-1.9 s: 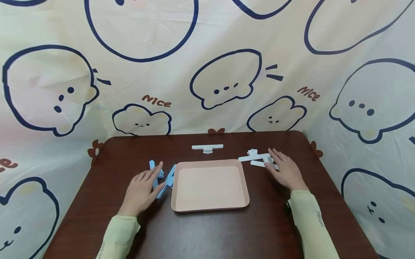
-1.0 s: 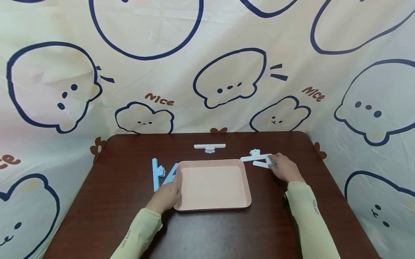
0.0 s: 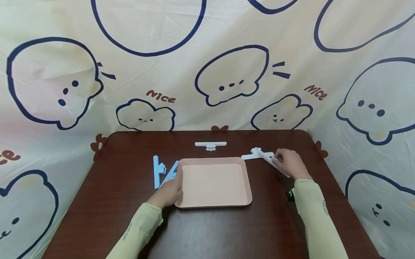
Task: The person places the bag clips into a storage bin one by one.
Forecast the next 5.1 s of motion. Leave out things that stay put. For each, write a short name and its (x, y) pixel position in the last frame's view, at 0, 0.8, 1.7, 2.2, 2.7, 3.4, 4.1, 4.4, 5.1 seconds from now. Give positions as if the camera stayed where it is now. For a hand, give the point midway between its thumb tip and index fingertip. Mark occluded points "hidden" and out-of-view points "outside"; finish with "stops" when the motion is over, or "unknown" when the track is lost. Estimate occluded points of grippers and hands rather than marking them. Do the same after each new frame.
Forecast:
white bag clip: (274, 163) (257, 154) (244, 154) (240, 153) (232, 156) (220, 161) (210, 167) (207, 170) (202, 174)
right hand: (270, 161) (257, 152) (244, 152) (240, 151) (232, 154) (220, 158) (210, 165) (207, 167) (202, 169)

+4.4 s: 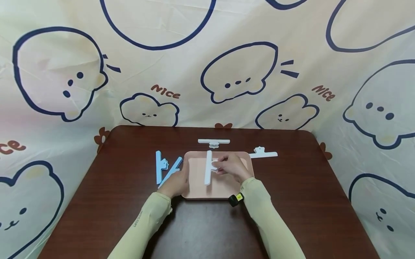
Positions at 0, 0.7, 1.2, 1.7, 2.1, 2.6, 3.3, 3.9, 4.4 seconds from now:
white bag clip: (209, 168) (204, 171) (202, 174) (199, 176) (194, 176) stops
right hand: (210, 165) (204, 166) (200, 168) (199, 170) (196, 172) (196, 175) (202, 164) (240, 142) (259, 144)

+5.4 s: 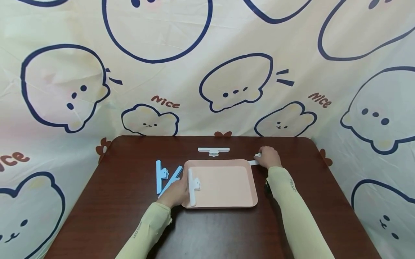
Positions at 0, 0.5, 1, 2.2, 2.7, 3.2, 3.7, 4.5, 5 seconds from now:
piano-key patterned bag clip: (259, 160) (260, 157) (261, 157) (267, 159) (269, 159) (269, 158) (263, 153) (252, 153) (243, 156)
right hand: (253, 155) (258, 153) (259, 154) (262, 153) (265, 157) (266, 155) (262, 150) (253, 150) (244, 155)

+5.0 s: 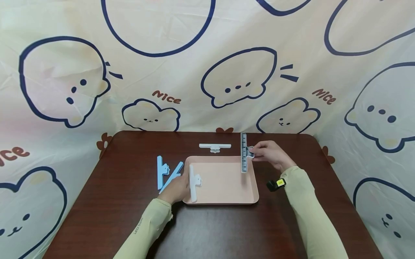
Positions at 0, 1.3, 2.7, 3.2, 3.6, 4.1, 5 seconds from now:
piano-key patterned bag clip: (245, 153) (225, 162) (215, 174) (212, 176) (210, 178) (207, 183) (207, 183)
right hand: (246, 151) (225, 160) (215, 171) (212, 173) (211, 174) (210, 180) (211, 173)

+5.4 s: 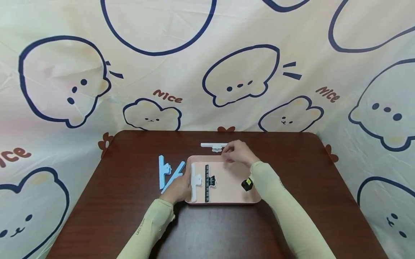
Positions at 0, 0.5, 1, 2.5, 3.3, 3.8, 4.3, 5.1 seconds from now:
pale yellow bag clip: (217, 146) (217, 146) (216, 146) (222, 145) (224, 148) (221, 152) (225, 144) (231, 136)
right hand: (218, 155) (218, 146) (213, 147) (222, 143) (223, 143) (217, 147) (221, 141) (230, 132)

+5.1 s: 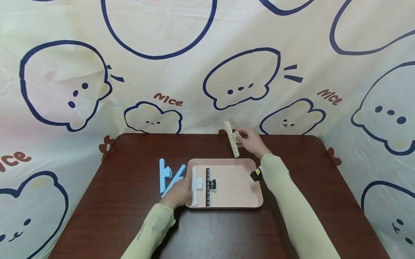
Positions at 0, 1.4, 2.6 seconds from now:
pale yellow bag clip: (232, 139) (235, 155) (232, 172)
right hand: (230, 135) (235, 150) (231, 167)

